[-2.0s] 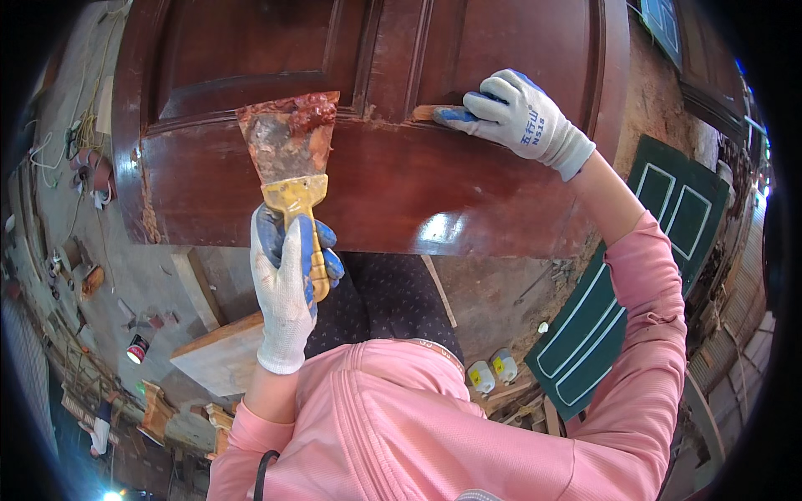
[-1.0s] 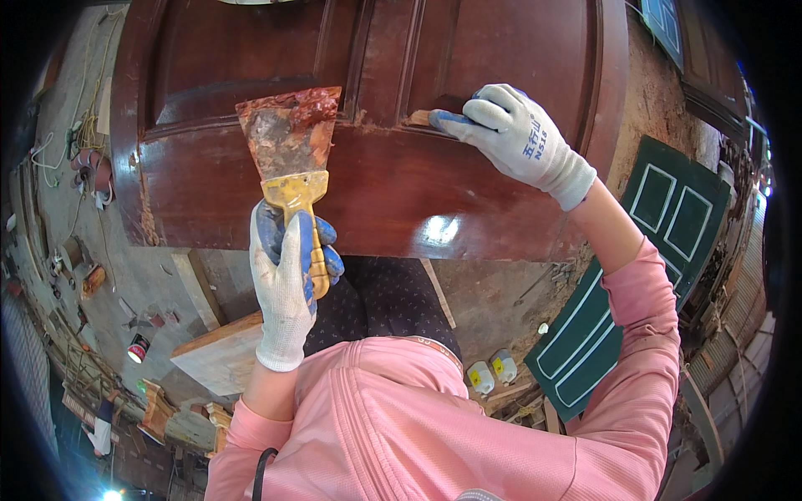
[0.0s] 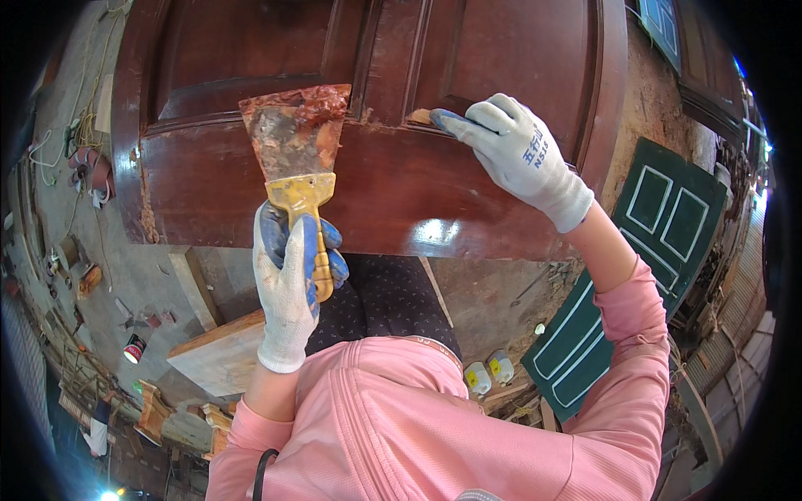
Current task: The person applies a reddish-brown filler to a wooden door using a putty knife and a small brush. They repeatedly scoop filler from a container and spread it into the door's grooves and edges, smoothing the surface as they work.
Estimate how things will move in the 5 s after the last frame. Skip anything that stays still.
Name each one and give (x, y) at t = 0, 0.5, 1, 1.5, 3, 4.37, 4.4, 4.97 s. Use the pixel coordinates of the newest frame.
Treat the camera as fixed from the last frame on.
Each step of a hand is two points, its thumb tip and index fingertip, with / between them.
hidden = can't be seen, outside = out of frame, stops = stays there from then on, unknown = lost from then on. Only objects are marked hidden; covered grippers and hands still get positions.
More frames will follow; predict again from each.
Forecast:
putty knife with yellow handle: (299, 183) (297, 186) (296, 189) (291, 191) (356, 208) (387, 181) stops
small flat wooden applicator stick: (430, 118) (432, 125) (433, 124) (423, 126) (408, 189) (528, 168) (528, 168) (505, 156)
left hand: (299, 219)/(302, 207) (298, 222)/(300, 211) (296, 226)/(299, 212) (292, 228)/(296, 215) (345, 246)/(349, 223) (381, 206)/(380, 195) (380, 206)/(379, 196) (373, 208)/(377, 195)
right hand: (474, 141)/(438, 114) (474, 146)/(437, 122) (477, 149)/(441, 122) (461, 151)/(433, 126) (421, 227)/(428, 199) (533, 184)/(537, 173) (532, 183)/(536, 174) (493, 182)/(501, 172)

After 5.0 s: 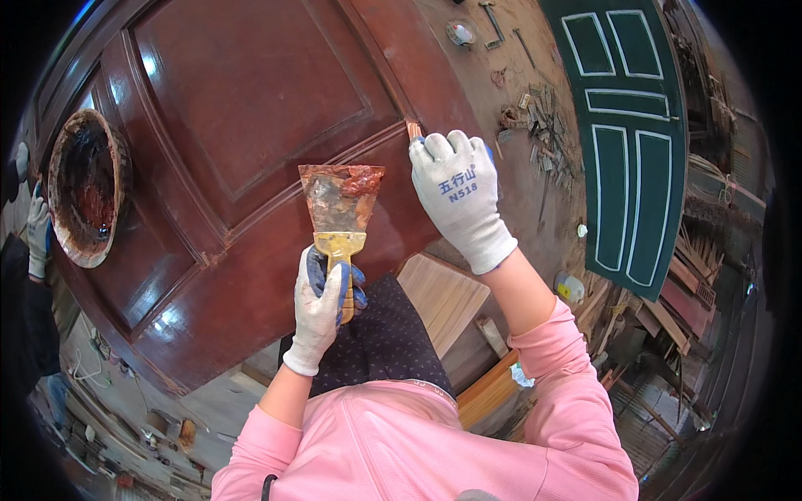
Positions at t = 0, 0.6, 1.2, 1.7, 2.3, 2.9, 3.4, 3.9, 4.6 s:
putty knife with yellow handle: (340, 237) (336, 241) (337, 229) (346, 230) (324, 231) (320, 232) (314, 316) (396, 349) (429, 347)
small flat wooden applicator stick: (415, 134) (414, 124) (386, 204) (367, 211) (421, 140) (446, 158) (428, 254) (458, 237) (461, 196)
left hand: (340, 262)/(339, 247) (333, 266)/(334, 251) (337, 257)/(335, 238) (346, 261)/(344, 243) (325, 255)/(324, 240) (325, 255)/(323, 246) (334, 322)/(336, 317) (417, 350)/(414, 343) (450, 343)/(442, 338)
right hand: (421, 164)/(422, 151) (428, 144)/(425, 138) (404, 225)/(398, 204) (388, 232)/(381, 214) (436, 158)/(429, 137) (452, 174)/(442, 151) (460, 247)/(435, 245) (477, 229)/(456, 234) (466, 194)/(447, 192)

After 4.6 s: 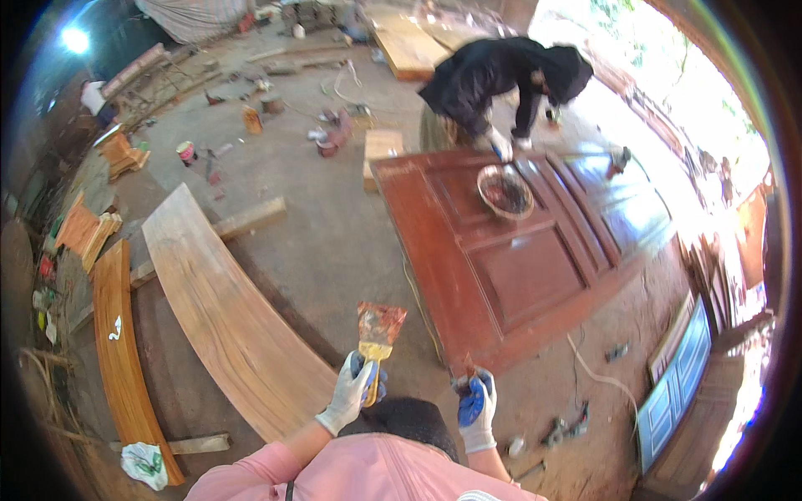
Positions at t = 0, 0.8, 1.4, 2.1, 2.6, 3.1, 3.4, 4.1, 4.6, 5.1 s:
putty knife with yellow handle: (375, 347) (402, 352) (396, 391) (422, 352) (405, 372) (407, 385) (419, 377) (403, 401) (410, 398) (410, 392)
small flat wooden applicator stick: (471, 378) (492, 351) (459, 347) (509, 324) (493, 316) (497, 322) (486, 340) (443, 361) (452, 355) (459, 356)
left hand: (373, 362)/(374, 360) (406, 365)/(405, 365) (405, 402)/(402, 398) (428, 364)/(427, 363) (411, 383)/(410, 380) (414, 395)/(414, 392) (425, 386)/(423, 385) (408, 411)/(407, 411) (416, 409)/(414, 408) (416, 403)/(413, 403)
right hand: (474, 380)/(474, 370) (501, 352)/(497, 347) (470, 349)/(458, 345) (520, 327)/(509, 321) (504, 318)/(494, 314) (508, 325)/(498, 319) (497, 343)/(487, 337) (451, 370)/(441, 355) (458, 363)/(450, 355) (467, 360)/(461, 357)

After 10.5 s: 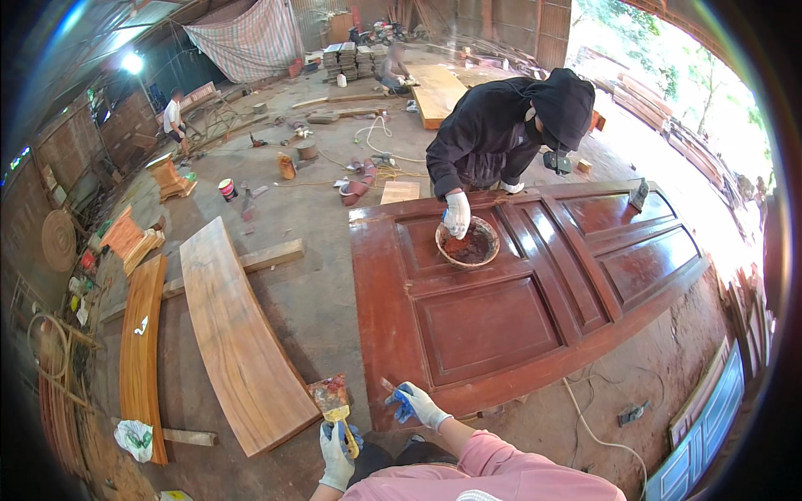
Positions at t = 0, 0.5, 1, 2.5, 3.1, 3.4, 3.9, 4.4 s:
putty knife with yellow handle: (336, 412) (336, 414) (331, 417) (323, 429) (321, 423) (327, 420) (333, 411) (322, 415)
small flat wooden applicator stick: (390, 387) (393, 384) (397, 382) (410, 384) (434, 387) (435, 399) (392, 380) (382, 387)
left hand: (338, 422)/(339, 422) (338, 423)/(339, 423) (334, 426)/(336, 424) (326, 440)/(330, 440) (322, 434)/(327, 434) (329, 431)/(331, 432) (336, 420)/(337, 421) (325, 425)/(326, 424)
right hand: (396, 391)/(393, 394) (399, 388)/(397, 391) (403, 386)/(402, 389) (416, 386)/(417, 392) (441, 391)/(439, 396) (442, 402)/(440, 406) (398, 387)/(395, 389) (391, 385)/(388, 389)

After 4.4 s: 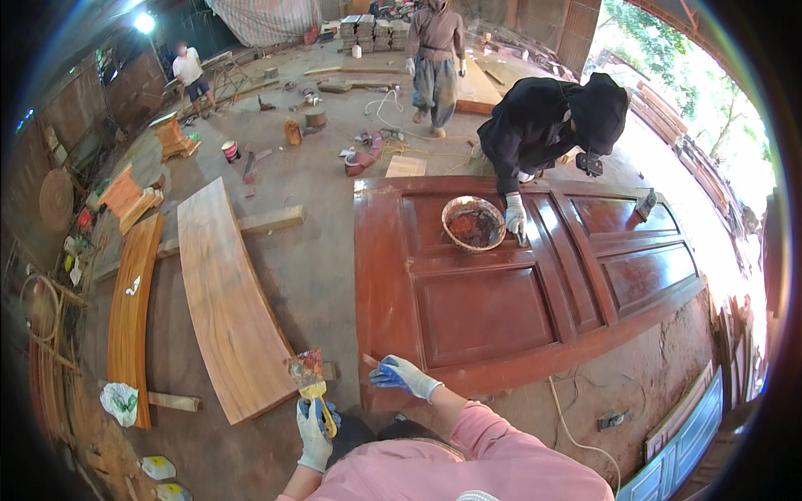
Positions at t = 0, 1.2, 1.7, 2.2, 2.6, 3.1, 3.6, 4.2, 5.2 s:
putty knife with yellow handle: (312, 388) (309, 393) (308, 391) (308, 397) (305, 399) (308, 400) (310, 399) (323, 408) (322, 410)
small flat wooden applicator stick: (373, 363) (425, 373) (492, 356) (496, 355) (496, 352) (496, 354) (495, 353) (398, 386) (369, 392)
left hand: (314, 399)/(315, 398) (312, 405)/(315, 406) (310, 403)/(313, 403) (309, 410)/(313, 410) (306, 411)/(310, 411) (309, 412)/(312, 411) (311, 412)/(315, 412) (324, 418)/(328, 419) (318, 419)/(322, 420)
right hand: (383, 362)/(380, 365) (429, 381)/(424, 383) (495, 364)/(491, 364) (498, 362)/(491, 361) (499, 360)/(491, 360) (498, 360)/(491, 360) (496, 362)/(491, 362) (406, 393)/(402, 385) (378, 415)/(370, 402)

